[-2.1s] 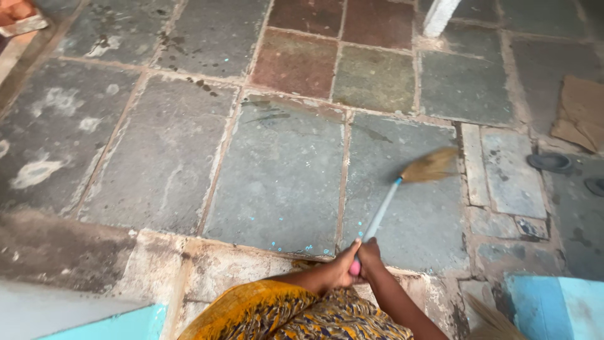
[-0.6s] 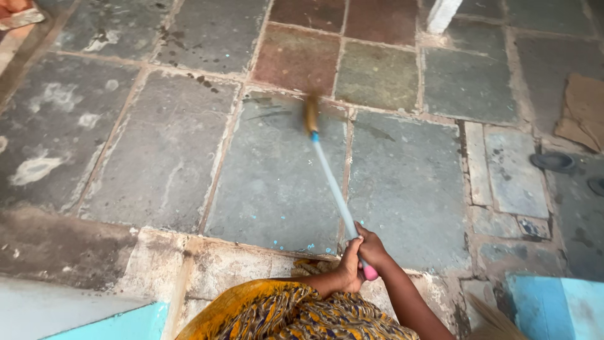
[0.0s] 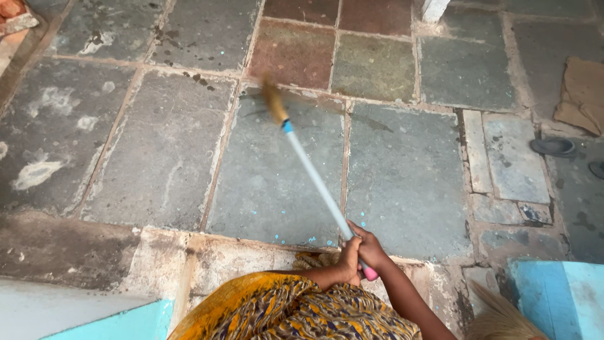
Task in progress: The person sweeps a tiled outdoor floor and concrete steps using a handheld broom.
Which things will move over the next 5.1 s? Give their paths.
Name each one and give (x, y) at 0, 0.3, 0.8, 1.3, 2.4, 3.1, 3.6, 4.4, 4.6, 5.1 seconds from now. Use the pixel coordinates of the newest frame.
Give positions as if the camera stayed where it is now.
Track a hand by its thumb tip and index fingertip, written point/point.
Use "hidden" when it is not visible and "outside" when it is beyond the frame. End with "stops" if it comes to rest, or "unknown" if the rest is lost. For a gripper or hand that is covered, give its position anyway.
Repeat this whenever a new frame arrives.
grass broom with grey handle and pink end: (307, 162) (338, 167) (285, 175) (307, 172) (308, 167) (305, 164) (303, 163) (304, 168) (294, 174) (384, 163)
left hand: (359, 238)/(364, 247) (357, 233)/(367, 242) (344, 229)/(353, 241) (346, 230)/(358, 240) (339, 225)/(352, 235) (334, 227)/(347, 235) (331, 222)/(338, 233) (331, 230)/(342, 239) (333, 232)/(344, 239) (382, 245)/(387, 250)
right hand: (348, 243)/(348, 221) (355, 234)/(357, 215) (334, 240)/(330, 216) (343, 232)/(338, 213) (339, 232)/(337, 212) (336, 230)/(334, 212) (333, 228)/(329, 207) (333, 232)/(330, 213) (335, 235)/(329, 214) (383, 244)/(393, 224)

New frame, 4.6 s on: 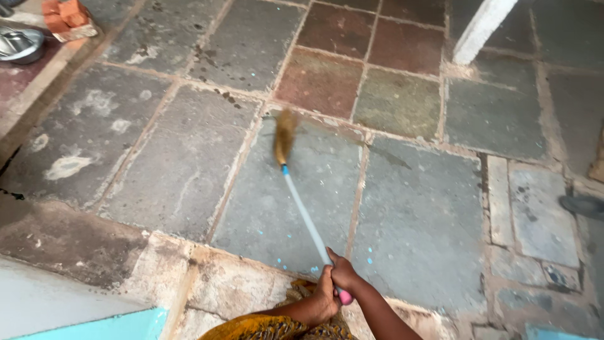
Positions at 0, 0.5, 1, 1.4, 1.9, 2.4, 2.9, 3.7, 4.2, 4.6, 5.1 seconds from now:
grass broom with grey handle and pink end: (297, 201) (390, 200) (414, 238) (376, 215) (363, 227) (358, 225) (345, 225) (340, 222) (341, 225) (338, 226) (335, 228)
left hand: (330, 265)/(342, 275) (380, 287)/(386, 293) (386, 297)/(397, 312) (390, 297)/(399, 306) (369, 290)/(386, 293) (372, 289)/(386, 293) (362, 287)/(379, 293) (359, 290)/(375, 298) (360, 289)/(376, 300) (356, 291)/(371, 297) (357, 292)/(370, 303)
right hand: (332, 269)/(328, 247) (381, 287)/(394, 266) (391, 301)/(399, 289) (390, 301)/(395, 277) (367, 290)/(375, 270) (371, 293)/(372, 271) (365, 293)/(365, 272) (362, 294)/(362, 275) (362, 293)/(362, 276) (359, 294)/(359, 275) (359, 300)/(358, 277)

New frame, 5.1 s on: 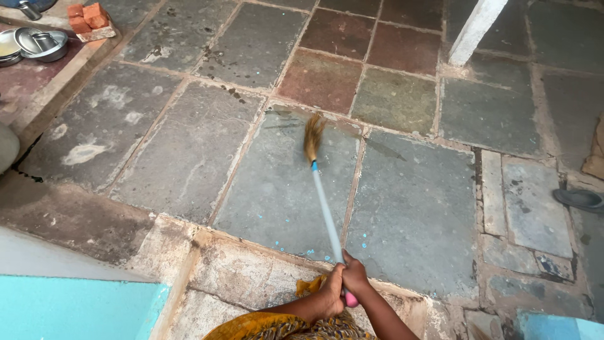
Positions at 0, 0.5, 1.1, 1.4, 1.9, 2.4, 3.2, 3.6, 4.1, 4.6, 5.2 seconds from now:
grass broom with grey handle and pink end: (324, 201) (317, 202) (321, 209) (295, 210) (337, 209) (289, 212) (283, 211) (302, 214) (253, 205) (309, 210) (317, 205)
left hand: (341, 261)/(353, 273) (320, 255)/(334, 260) (312, 271)/(324, 279) (302, 270)/(319, 278) (317, 277)/(326, 289) (302, 284)/(311, 292) (294, 274)/(308, 281) (306, 286)/(315, 292) (279, 267)/(297, 275) (297, 276)/(309, 283) (317, 284)/(327, 289)
right hand: (341, 266)/(343, 247) (322, 257)/(327, 243) (312, 274)/(323, 256) (306, 273)/(312, 255) (318, 279)/(334, 260) (294, 288)/(306, 266) (291, 278)/(299, 259) (301, 288)/(315, 269) (275, 267)/(280, 247) (297, 279)/(312, 261) (316, 287)/(329, 265)

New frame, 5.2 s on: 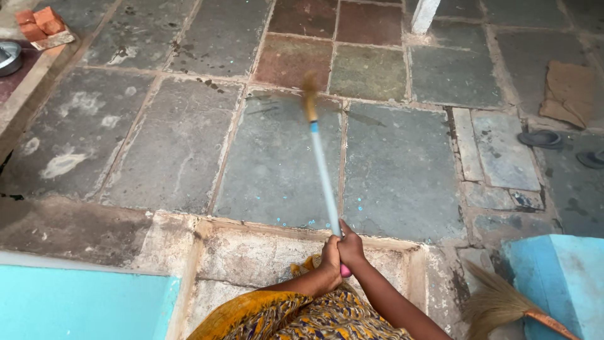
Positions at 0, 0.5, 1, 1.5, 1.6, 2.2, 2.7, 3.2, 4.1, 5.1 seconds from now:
grass broom with grey handle and pink end: (321, 166) (344, 192) (390, 200) (391, 190) (382, 192) (454, 203) (370, 201) (390, 181) (348, 191) (361, 195)
left hand: (336, 236)/(345, 240) (350, 249)/(363, 255) (386, 247)/(388, 259) (388, 242)/(398, 253) (390, 242)/(403, 254) (411, 253)/(423, 261) (378, 258)/(403, 272) (393, 250)/(403, 259) (371, 246)/(384, 253) (365, 244)/(378, 251)
right hand: (335, 239)/(342, 218) (351, 252)/(357, 234) (383, 252)/(378, 242) (387, 244)/(388, 233) (386, 243)/(389, 232) (415, 253)/(421, 248) (386, 263)/(383, 242) (395, 254)/(398, 233) (374, 249)/(368, 229) (368, 247)/(368, 232)

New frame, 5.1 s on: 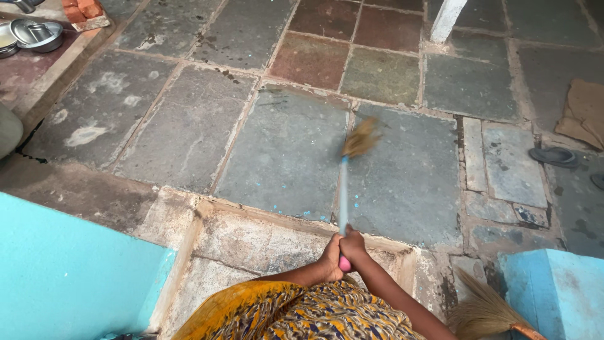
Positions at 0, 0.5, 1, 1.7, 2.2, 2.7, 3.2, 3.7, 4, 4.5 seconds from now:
grass broom with grey handle and pink end: (343, 187) (341, 163) (329, 159) (288, 165) (289, 157) (295, 175) (304, 168) (308, 182) (271, 178) (304, 187)
left hand: (341, 234)/(354, 243) (339, 220)/(349, 226) (322, 197)/(335, 205) (300, 211)/(317, 215) (312, 220)/(316, 224) (304, 224)/(323, 231) (316, 230)/(324, 237) (304, 236)/(321, 245) (308, 236)/(316, 242) (305, 241)/(320, 248)
right hand: (343, 237)/(347, 224) (340, 221)/(346, 205) (325, 201)/(332, 191) (302, 215)/(304, 200) (301, 223)/(311, 202) (307, 223)/(310, 212) (311, 233)/(321, 213) (306, 238)/(314, 222) (297, 241)/(306, 216) (307, 240)/(312, 226)

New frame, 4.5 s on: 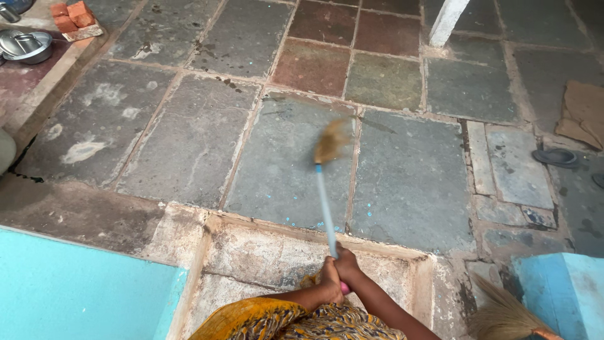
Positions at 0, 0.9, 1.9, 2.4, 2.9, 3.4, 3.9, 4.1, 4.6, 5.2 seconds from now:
grass broom with grey handle and pink end: (325, 199) (326, 194) (322, 192) (339, 191) (425, 224) (358, 197) (367, 207) (364, 204) stops
left hand: (330, 255)/(345, 261) (327, 255)/(340, 260) (330, 255)/(344, 262) (348, 257)/(355, 262) (385, 268)/(392, 281) (374, 263)/(384, 270) (368, 271)/(384, 279) stops
right hand: (333, 255)/(336, 240) (330, 255)/(336, 241) (335, 249)/(335, 241) (349, 258)/(353, 240) (391, 274)/(402, 268) (375, 264)/(378, 242) (375, 274)/(378, 255) stops

